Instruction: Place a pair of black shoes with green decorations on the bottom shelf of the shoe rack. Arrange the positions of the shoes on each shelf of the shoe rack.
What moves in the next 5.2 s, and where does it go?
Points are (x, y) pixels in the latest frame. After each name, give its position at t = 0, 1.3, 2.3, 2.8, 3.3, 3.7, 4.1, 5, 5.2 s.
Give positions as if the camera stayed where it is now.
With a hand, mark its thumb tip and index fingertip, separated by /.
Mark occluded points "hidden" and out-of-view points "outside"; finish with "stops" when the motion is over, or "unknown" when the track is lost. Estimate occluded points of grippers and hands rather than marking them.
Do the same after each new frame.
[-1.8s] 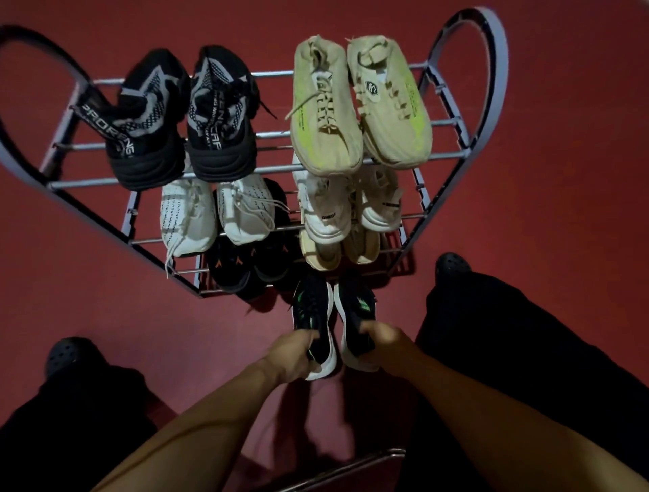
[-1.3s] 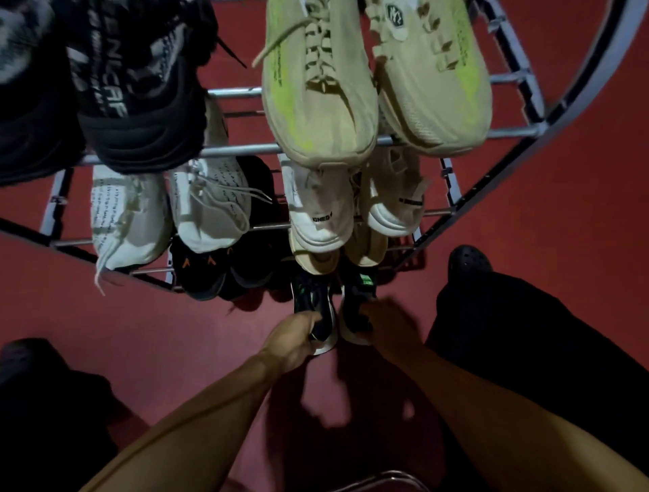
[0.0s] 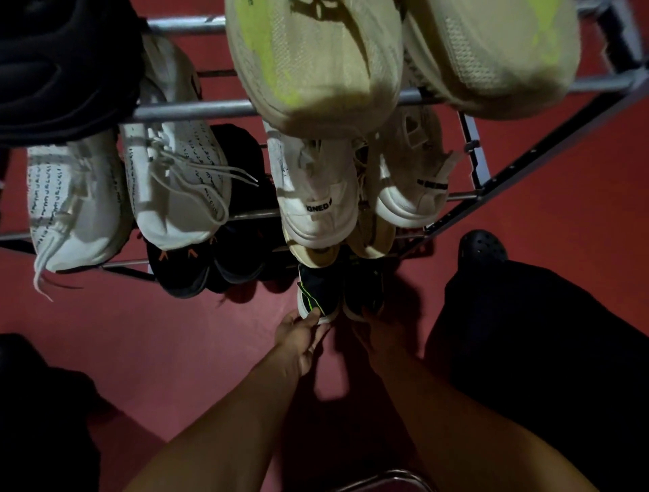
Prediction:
black shoe with green accents: (318, 292) (318, 273) stops
black shoe with green accents: (363, 291) (361, 268) stops
cream sneaker with neon yellow stripe and laces: (314, 36) (314, 36) (314, 36) (314, 36) (308, 25) (309, 17) outside outside outside
cream sneaker with neon yellow stripe and tongue logo: (490, 30) (490, 30) (490, 30) (490, 30) outside outside outside (378, 80) (388, 90)
left hand: (321, 314)/(315, 313) (291, 311)/(289, 292) unknown
right hand: (359, 315)/(364, 308) (335, 291)/(342, 279) unknown

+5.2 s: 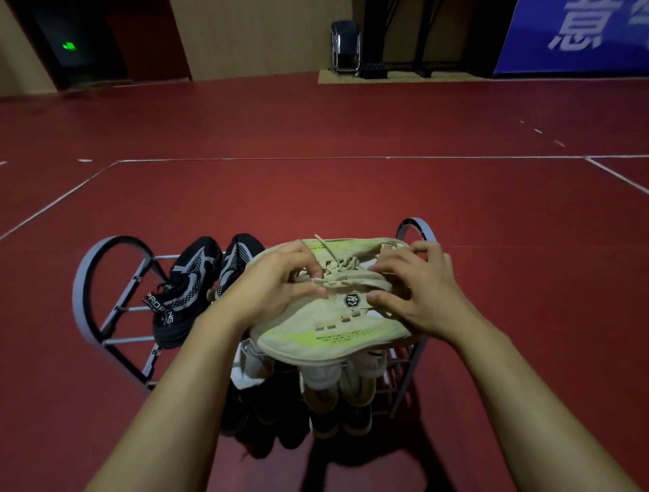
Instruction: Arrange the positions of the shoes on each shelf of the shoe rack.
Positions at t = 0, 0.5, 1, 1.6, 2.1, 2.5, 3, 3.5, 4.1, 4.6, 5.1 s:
cream sneaker with neon yellow stripe and laces: (333, 256) (342, 264) (371, 244) (363, 267) (362, 268) (364, 273) stops
cream sneaker with neon yellow stripe and tongue logo: (333, 327) (340, 327) (335, 270) (319, 274) stops
white knit sneaker with green heel mark: (195, 362) (195, 362) (195, 362) (195, 362) (195, 362) (195, 362) (195, 362) (192, 364) (185, 369) (186, 379) (187, 389)
white knit sneaker with green heel mark: (251, 365) (251, 365) (251, 365) (251, 365) (251, 365) (251, 365) (251, 365) (255, 359) (218, 393) (187, 437) (187, 453)
left hand: (331, 291)/(319, 284) (326, 281)/(319, 274) (324, 276)/(315, 262) (342, 327)/(331, 304) (329, 317)/(312, 286) (281, 373)/(274, 366) (218, 374)/(205, 378) (248, 340)/(226, 354) (201, 379)/(179, 387) (165, 419)/(146, 415) (153, 432)/(146, 421)
right hand: (369, 295)/(370, 264) (364, 293)/(385, 296) (368, 257)/(377, 272) (350, 321)/(369, 291) (349, 310)/(373, 275) (290, 358)/(298, 336) (254, 396)/(267, 366) (253, 370)/(266, 344) (237, 389)/(244, 350) (223, 397)/(215, 356) (210, 408)/(233, 391)

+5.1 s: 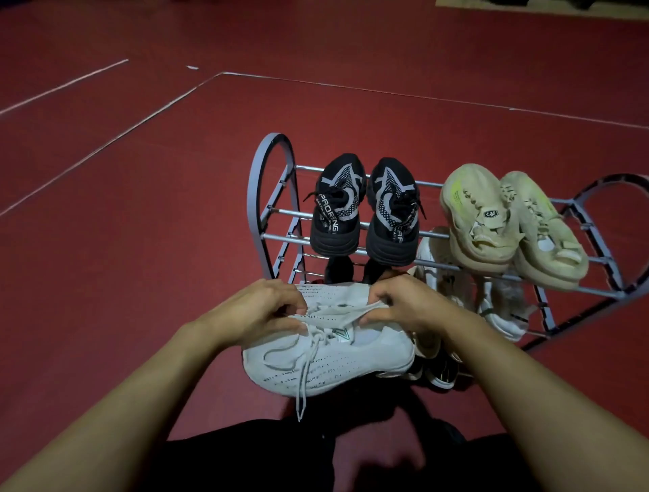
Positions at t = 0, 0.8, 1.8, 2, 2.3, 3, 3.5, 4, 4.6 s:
white knit sneaker with green heel mark: (335, 299) (391, 280) (381, 293) (378, 282) stops
white knit sneaker with green heel mark: (327, 355) (354, 289) (342, 289) (339, 281) stops
left hand: (310, 328)/(299, 316) (332, 302)/(324, 282) (346, 332)/(336, 300) (346, 315)/(334, 288) (341, 307)/(328, 282) (322, 349)/(302, 347) (338, 340)/(325, 341) (366, 314)/(354, 314) (356, 325)/(344, 323)
right hand: (358, 322)/(375, 314) (381, 278)/(387, 295) (367, 324)/(385, 305) (368, 307)/(385, 284) (376, 304)/(388, 284) (394, 331)/(405, 321) (376, 357)/(386, 345) (374, 342)/(383, 336) (381, 341)/(388, 332)

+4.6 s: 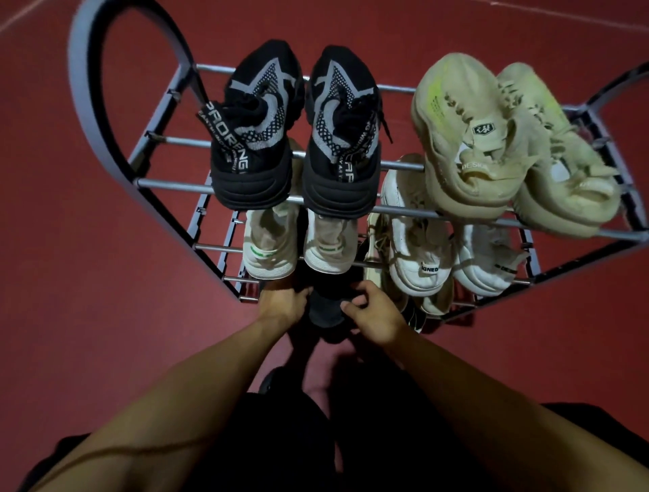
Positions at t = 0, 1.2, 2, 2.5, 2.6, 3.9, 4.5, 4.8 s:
black sneaker with orange marks: (289, 289) (300, 320) (304, 338) (301, 334) (301, 336) (335, 301) (330, 303) (328, 305)
black sneaker with orange marks: (330, 299) (305, 393) (302, 406) (304, 399) (304, 399) (294, 316) (288, 325) (285, 324)
left hand: (310, 286)/(297, 283) (273, 360)/(256, 351) (270, 376)/(252, 369) (269, 372)/(252, 366) (268, 374)/(251, 368) (273, 312)/(259, 312) (284, 316)/(274, 314) (270, 305)/(257, 300)
right hand: (339, 305)/(348, 291) (340, 355)/(325, 296) (346, 351)/(355, 335) (345, 360)/(347, 322) (346, 357)/(353, 335) (328, 302)/(331, 304) (333, 304)/(336, 310) (334, 307)/(330, 304)

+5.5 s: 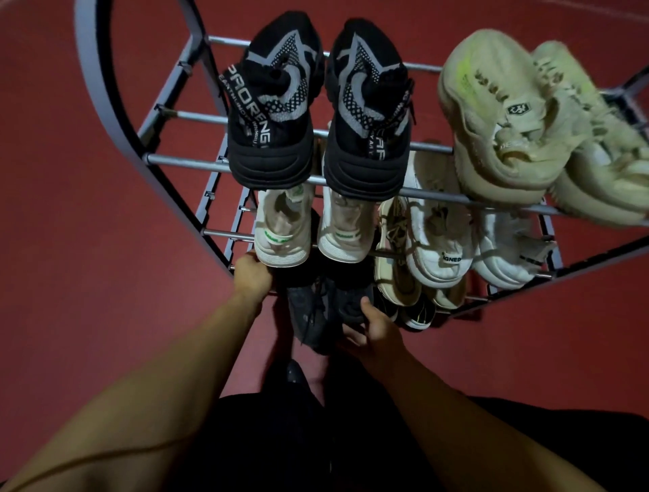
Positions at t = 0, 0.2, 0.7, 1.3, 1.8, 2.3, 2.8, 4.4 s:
black sneaker with orange marks: (353, 294) (352, 294) (349, 294) (352, 290) (351, 290) (344, 285) (344, 279) (349, 272)
black sneaker with orange marks: (309, 309) (305, 305) (307, 306) (306, 303) (305, 295) (301, 281) (301, 280) (310, 275)
beige sneaker with gray and pink stripes: (396, 259) (396, 259) (396, 259) (396, 259) (396, 259) (396, 259) (396, 259) (433, 300)
beige sneaker with gray and pink stripes: (448, 296) (448, 296) (448, 296) (448, 296) (448, 296) (448, 296) (448, 296) (462, 299)
left hand: (279, 256)/(279, 260) (296, 273)/(292, 260) (300, 298)/(286, 264) (278, 281)/(278, 274) (310, 312)/(300, 292) (301, 292)/(306, 283) (299, 279)/(293, 278) (423, 282)/(401, 273)
right hand: (358, 298)/(345, 299) (355, 298)/(350, 306) (359, 298)/(342, 301) (360, 297)/(346, 297) (356, 300)/(350, 301) (344, 293)/(344, 293) (350, 286)/(347, 291) (441, 302)/(436, 313)

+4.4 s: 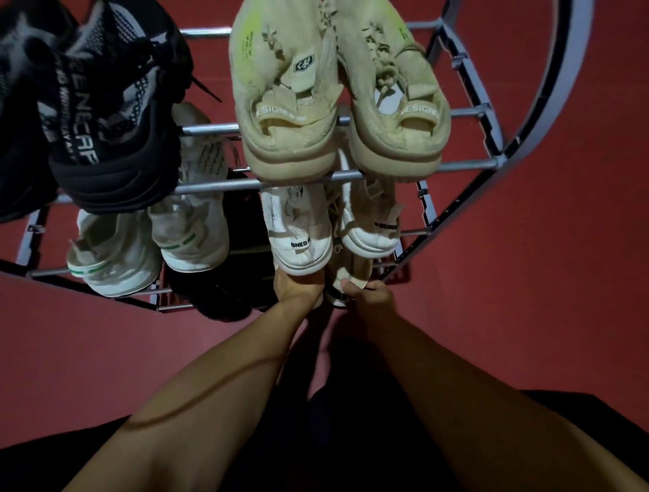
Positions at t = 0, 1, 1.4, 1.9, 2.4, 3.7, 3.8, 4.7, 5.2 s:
beige sneaker with gray and pink stripes: (304, 284) (290, 307) (291, 315) (291, 336) (283, 359) (267, 345) (270, 349) (289, 364) (327, 365)
beige sneaker with gray and pink stripes: (351, 272) (301, 389) (291, 407) (289, 433) (271, 459) (262, 434) (265, 437) (275, 450) (294, 423)
left hand: (325, 261)/(307, 256) (275, 349)/(259, 351) (261, 361)/(238, 360) (254, 391)/(235, 389) (240, 408)/(223, 406) (222, 395)/(203, 396) (225, 400)/(206, 401) (250, 386)/(236, 376) (257, 365)/(242, 323)
right hand: (338, 279)/(342, 289) (355, 328)/(348, 299) (339, 350)/(311, 280) (341, 353)/(334, 322) (343, 384)/(336, 341) (327, 375)/(328, 351) (330, 376)/(338, 360) (356, 393)/(361, 387) (346, 390)/(354, 403)

